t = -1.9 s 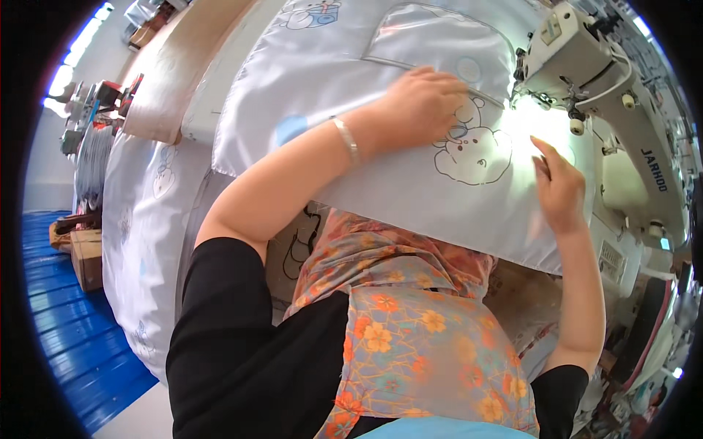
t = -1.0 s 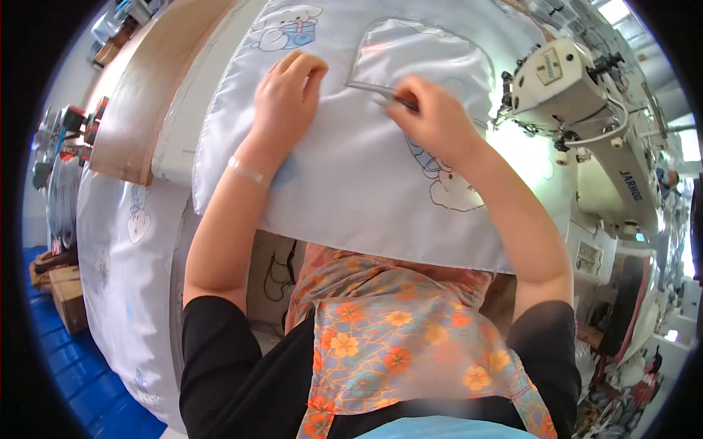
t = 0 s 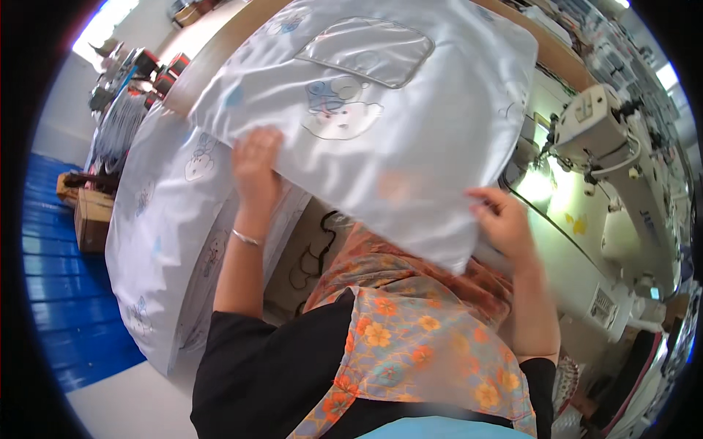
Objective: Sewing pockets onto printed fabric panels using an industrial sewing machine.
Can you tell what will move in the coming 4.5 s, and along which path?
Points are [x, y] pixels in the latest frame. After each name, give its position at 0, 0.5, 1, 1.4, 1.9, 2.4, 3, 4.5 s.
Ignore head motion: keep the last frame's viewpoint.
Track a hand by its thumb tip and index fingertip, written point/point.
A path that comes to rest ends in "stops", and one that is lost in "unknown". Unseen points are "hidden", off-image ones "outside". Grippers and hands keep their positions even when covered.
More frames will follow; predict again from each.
white puppy-print fabric panel with sewn pocket: [379, 104] [302, 115] [322, 123] [325, 112] [334, 104] [333, 106] [323, 108] [366, 56]
small dark thread snips: hidden hidden [438, 208] [424, 162] [422, 158] [416, 156] [427, 137] [452, 171]
left hand: [257, 153]/[265, 130] [277, 226]/[284, 204] [178, 149]/[182, 144] [198, 130]/[185, 118] [356, 49]/[349, 34] [313, 77]/[312, 63] [245, 196]/[224, 186] [347, 132]/[349, 134]
right hand: [468, 210]/[460, 192] [476, 179]/[469, 152] [445, 213]/[423, 197] [413, 159]/[401, 152] [406, 165]/[392, 164] [401, 163]/[387, 161] [411, 141]/[399, 140] [443, 165]/[430, 154]

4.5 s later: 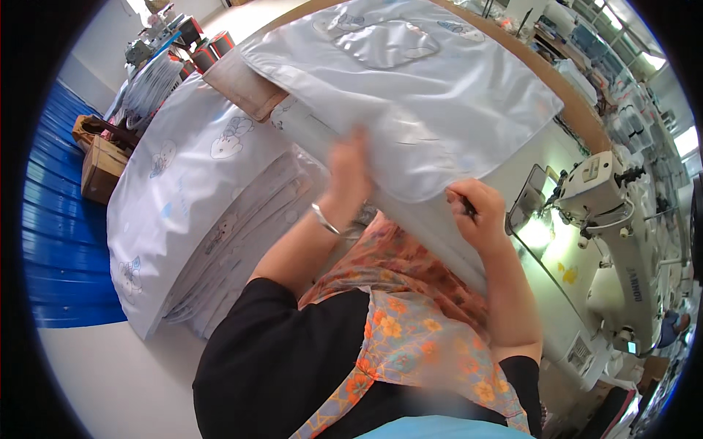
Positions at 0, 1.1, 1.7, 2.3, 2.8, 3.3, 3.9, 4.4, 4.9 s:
white puppy-print fabric panel with sewn pocket: [412, 86] [415, 97] [439, 88] [535, 60] hidden hidden hidden hidden hidden
white puppy-print fabric panel: [176, 192] [176, 192] [176, 192] [176, 192] [176, 192] [170, 197] [159, 190] [218, 160] [406, 147]
small dark thread snips: [466, 205] [446, 195] [483, 193] [472, 200] [468, 193] [476, 200] [477, 202] [470, 204] [463, 274]
left hand: [378, 151]/[379, 152] [383, 233]/[396, 221] [339, 152]/[342, 128] [497, 103]/[493, 100] [280, 185]/[271, 157] [258, 170]/[250, 147] [166, 138]/[171, 141] [224, 5]/outside [482, 152]/[487, 133]
right hand: [459, 199]/[450, 187] [444, 201]/[443, 174] [486, 195]/[483, 181] [469, 201]/[466, 186] [462, 195]/[460, 183] [470, 200]/[470, 191] [470, 199]/[470, 191] [468, 205]/[467, 195] [461, 268]/[466, 239]

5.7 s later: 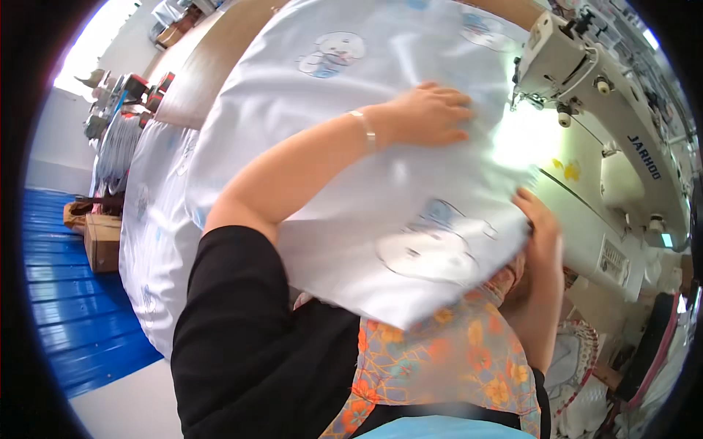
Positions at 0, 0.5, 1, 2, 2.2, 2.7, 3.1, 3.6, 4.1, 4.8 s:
white puppy-print fabric panel: [368, 159] [420, 178] [434, 176] [430, 144] [431, 147] [441, 166] [461, 185] [437, 178] [417, 175] [436, 186]
white pocket piece with gray trim: hidden hidden hidden hidden hidden hidden [555, 375] [553, 369] [589, 334] [438, 206]
small dark thread snips: [535, 239] [571, 256] hidden hidden hidden hidden hidden hidden hidden [419, 249]
left hand: [448, 125]/[456, 108] [273, 70]/[259, 66] [265, 80]/[258, 70] [270, 94]/[264, 85] [268, 95]/[261, 85] [258, 89]/[251, 75] [429, 190]/[459, 175] [455, 301]/[470, 297] [466, 312]/[475, 311] [502, 164]/[499, 148]
right hand: [529, 224]/[517, 200] [567, 255]/[571, 236] [559, 273]/[565, 262] [567, 274]/[571, 266] [566, 274]/[569, 266] [548, 303]/[558, 293] [552, 330]/[557, 325] [525, 355]/[525, 356] [613, 320]/[616, 313] [432, 250]/[414, 235]

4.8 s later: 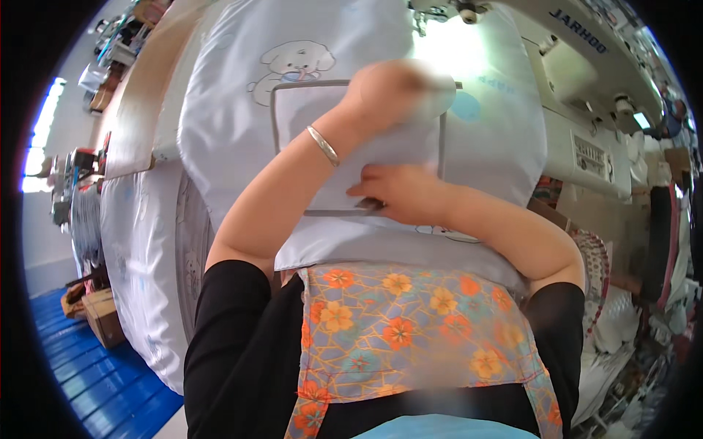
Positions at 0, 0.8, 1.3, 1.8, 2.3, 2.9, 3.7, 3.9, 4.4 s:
white puppy-print fabric panel: [362, 137] [362, 137] [362, 137] [362, 137] [366, 98] [368, 100] [363, 120] [360, 118] [353, 116]
white pocket piece with gray trim: [357, 148] [379, 156] [347, 115] [345, 84] [349, 72] [345, 64] [342, 55] [345, 53] [335, 56]
small dark thread snips: [370, 204] [477, 87] [455, 59] [441, 43] [442, 61] [430, 99] [423, 93] [422, 93] [432, 112]
left hand: [425, 90]/[418, 76] [419, 92]/[421, 90] [357, 57]/[363, 46] [422, 75]/[421, 50] [421, 71]/[419, 52] [411, 68]/[418, 47] [180, 170]/[180, 169] [185, 149]/[171, 144] [277, 109]/[289, 97]
right hand: [385, 202]/[360, 192] [441, 88]/[439, 85] [425, 54]/[429, 58] [432, 49]/[433, 41] [443, 63]/[433, 50] [440, 102]/[429, 86] [433, 92]/[424, 81] [434, 94]/[424, 83] [440, 107]/[424, 94]

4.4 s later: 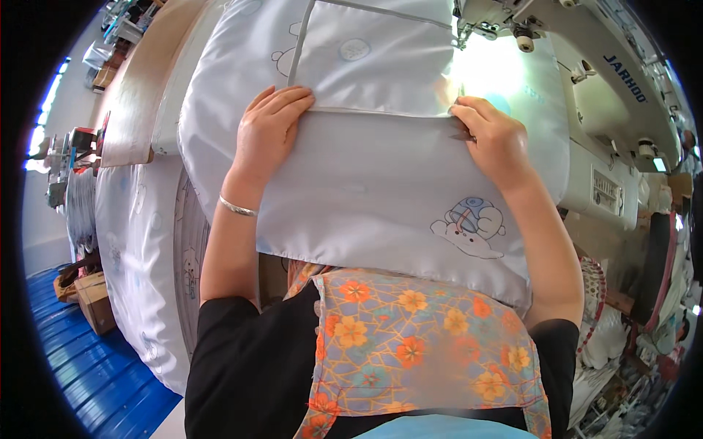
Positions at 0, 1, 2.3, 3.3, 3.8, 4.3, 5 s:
white puppy-print fabric panel: [379, 126] [393, 128] [391, 117] [401, 114] [403, 101] stops
white pocket piece with gray trim: [377, 64] [382, 65] [377, 42] [374, 32] [360, 38] [359, 44] [367, 50]
small dark thread snips: [462, 132] [453, 139] [547, 252] hidden hidden hidden [574, 242]
left hand: [295, 110]/[309, 97] [444, 113]/[462, 87] [440, 82]/[454, 76] [443, 59]/[448, 57] [444, 65]/[446, 59] stops
right hand: [470, 127]/[457, 112] [466, 138]/[454, 114] [522, 252]/[526, 239] [525, 242]/[534, 236] [585, 170]/[599, 161] [481, 235]/[487, 230] [556, 233]/[554, 224]

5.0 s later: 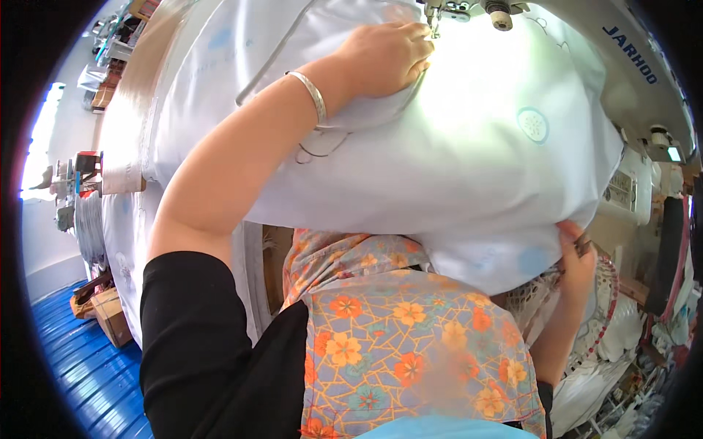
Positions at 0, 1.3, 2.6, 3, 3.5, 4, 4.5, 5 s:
white puppy-print fabric panel: [390, 104] [397, 91] [411, 89] [411, 93] [404, 96] [392, 103] [380, 113] [379, 117]
white pocket piece with gray trim: [335, 53] [345, 36] [355, 22] [352, 25] [345, 35] [332, 26] [325, 48] [334, 63]
small dark thread snips: [582, 244] hidden hidden [575, 227] [591, 203] [500, 223] [569, 173] [590, 109]
left hand: [426, 60]/[427, 47] [434, 72]/[432, 54] [438, 82]/[429, 55] [433, 83]/[424, 56] [431, 71]/[422, 53] [409, 54]/[413, 49] [410, 58]/[413, 53] [426, 67]/[422, 54]
right hand: [562, 235]/[560, 224] [547, 251]/[552, 241] [549, 225]/[557, 224] [559, 208]/[581, 196] [573, 182]/[593, 169] [475, 209]/[470, 196] [542, 167]/[536, 151] [569, 108]/[563, 98]

